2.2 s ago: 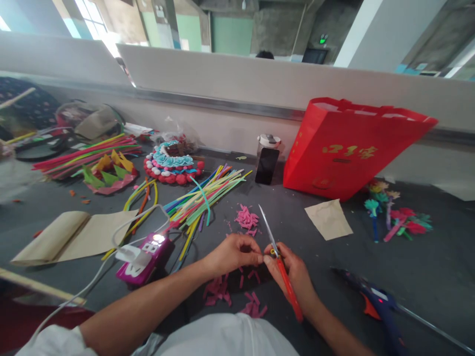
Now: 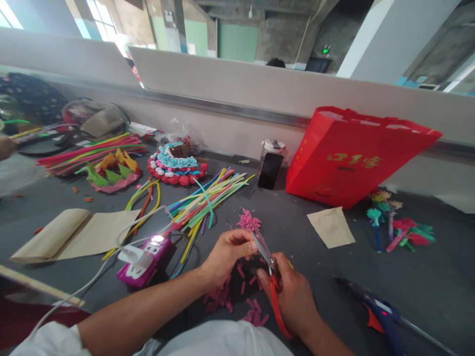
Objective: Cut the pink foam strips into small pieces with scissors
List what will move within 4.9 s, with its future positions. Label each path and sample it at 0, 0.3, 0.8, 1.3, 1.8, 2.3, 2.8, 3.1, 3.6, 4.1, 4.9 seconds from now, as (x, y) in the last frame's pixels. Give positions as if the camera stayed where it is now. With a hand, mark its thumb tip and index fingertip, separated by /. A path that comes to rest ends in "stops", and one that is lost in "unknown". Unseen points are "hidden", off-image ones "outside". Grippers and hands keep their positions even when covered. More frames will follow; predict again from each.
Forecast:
red-handled scissors: (272, 274) (273, 275) (277, 271) (271, 275) (271, 276) (282, 269) (283, 269) (285, 268) (281, 269) (271, 275) (269, 275)
pink foam strip: (255, 240) (255, 240) (256, 237) (253, 240) (254, 241) (265, 256) hidden hidden hidden hidden hidden
pink foam strip: hidden hidden hidden hidden hidden hidden hidden (267, 264) (266, 268) (253, 235) (253, 237)
left hand: (260, 246)/(257, 247) (260, 246)/(257, 248) (256, 239)/(253, 240) (255, 241)/(252, 241) (256, 244)/(254, 243) (260, 257)/(260, 261) (264, 267)/(264, 270) (261, 255)/(263, 259) (266, 272)/(264, 272) (252, 236)/(250, 237) (255, 239)/(252, 240)
right hand: (262, 271)/(268, 268) (262, 271)/(269, 273) (265, 267)/(271, 268) (259, 274)/(265, 267) (259, 273)/(265, 271) (267, 263)/(269, 267) (269, 263)/(268, 267) (272, 263)/(270, 266) (270, 267)/(270, 272) (259, 273)/(265, 263) (259, 271)/(264, 263)

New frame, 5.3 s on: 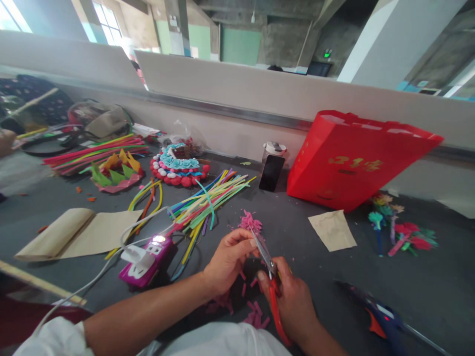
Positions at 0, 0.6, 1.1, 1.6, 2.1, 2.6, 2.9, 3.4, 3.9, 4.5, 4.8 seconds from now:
red-handled scissors: (272, 278) (271, 277) (272, 277) (273, 277) (273, 276) (274, 278) (283, 276) (279, 272) (298, 266) stops
pink foam strip: (255, 240) (254, 243) (258, 248) (261, 251) (261, 251) (264, 254) (265, 252) (258, 240) hidden hidden hidden
left hand: (257, 242)/(254, 243) (259, 245)/(256, 246) (262, 248)/(259, 250) (264, 251)/(261, 252) (265, 253)/(262, 253) (267, 256)/(264, 255) (265, 252)/(264, 252) (260, 243)/(257, 245) (263, 266)/(269, 270) (272, 263)/(269, 270) (271, 263)/(269, 267)
right hand: (262, 274)/(267, 274) (261, 273)/(267, 268) (261, 274)/(266, 269) (261, 274)/(265, 265) (261, 274)/(265, 267) (263, 276)/(265, 270) (269, 269)/(269, 267) (267, 268)/(272, 265) (274, 261)/(279, 257) (275, 260)/(282, 255) (277, 260)/(282, 255)

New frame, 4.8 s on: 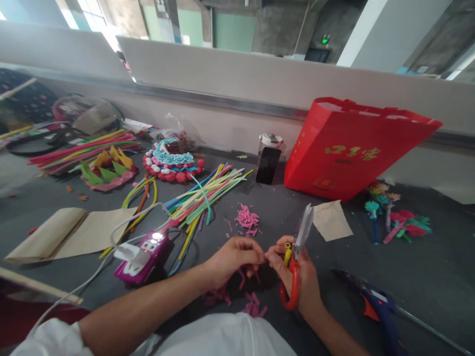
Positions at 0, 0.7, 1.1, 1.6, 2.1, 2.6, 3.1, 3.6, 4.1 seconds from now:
red-handled scissors: (295, 258) (267, 269) stops
pink foam strip: (266, 257) (252, 234) stops
left hand: (266, 256)/(264, 259) (256, 244)/(254, 243) (257, 244)/(255, 246) (256, 243)/(255, 246) stops
right hand: (272, 253)/(278, 247) (256, 270)/(264, 254) (256, 268)/(265, 256) (257, 269)/(264, 262) (256, 267)/(265, 256) (257, 266)/(265, 262) (256, 268)/(263, 259) (255, 267)/(263, 259) (255, 265)/(265, 262)

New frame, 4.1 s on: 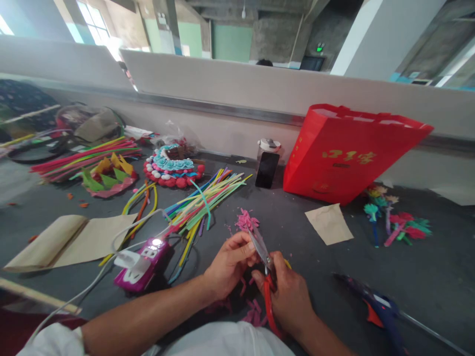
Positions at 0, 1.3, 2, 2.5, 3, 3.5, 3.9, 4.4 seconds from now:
red-handled scissors: (267, 274) (275, 270) (281, 267) (286, 266) (270, 271) (268, 274) stops
pink foam strip: hidden hidden hidden (266, 253) (254, 235) (255, 238) stops
left hand: (256, 246)/(255, 248) (256, 241)/(253, 246) (257, 260)/(263, 261) (261, 258)/(261, 261) (255, 239)/(253, 241) (257, 245)/(256, 244) stops

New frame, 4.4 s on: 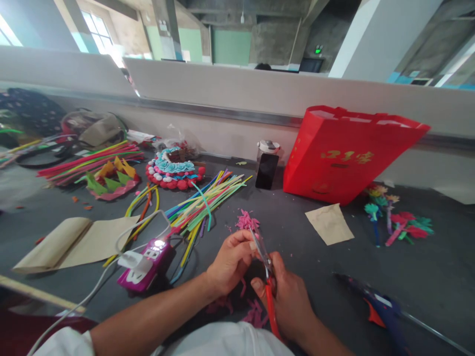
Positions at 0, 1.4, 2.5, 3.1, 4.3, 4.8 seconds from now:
red-handled scissors: (267, 275) (268, 275) (291, 266) (286, 264) (272, 271) (267, 274)
pink foam strip: (255, 239) (256, 245) (262, 248) hidden hidden hidden
left hand: (258, 245)/(256, 244) (260, 249)/(258, 248) (261, 256)/(260, 256) (264, 263)/(268, 268) (255, 240)/(253, 241) (259, 244)/(255, 247)
right hand: (258, 278)/(263, 267) (257, 276)/(264, 271) (272, 260)/(273, 253) (271, 257)/(273, 266) (260, 272)/(265, 259) (256, 273)/(262, 260)

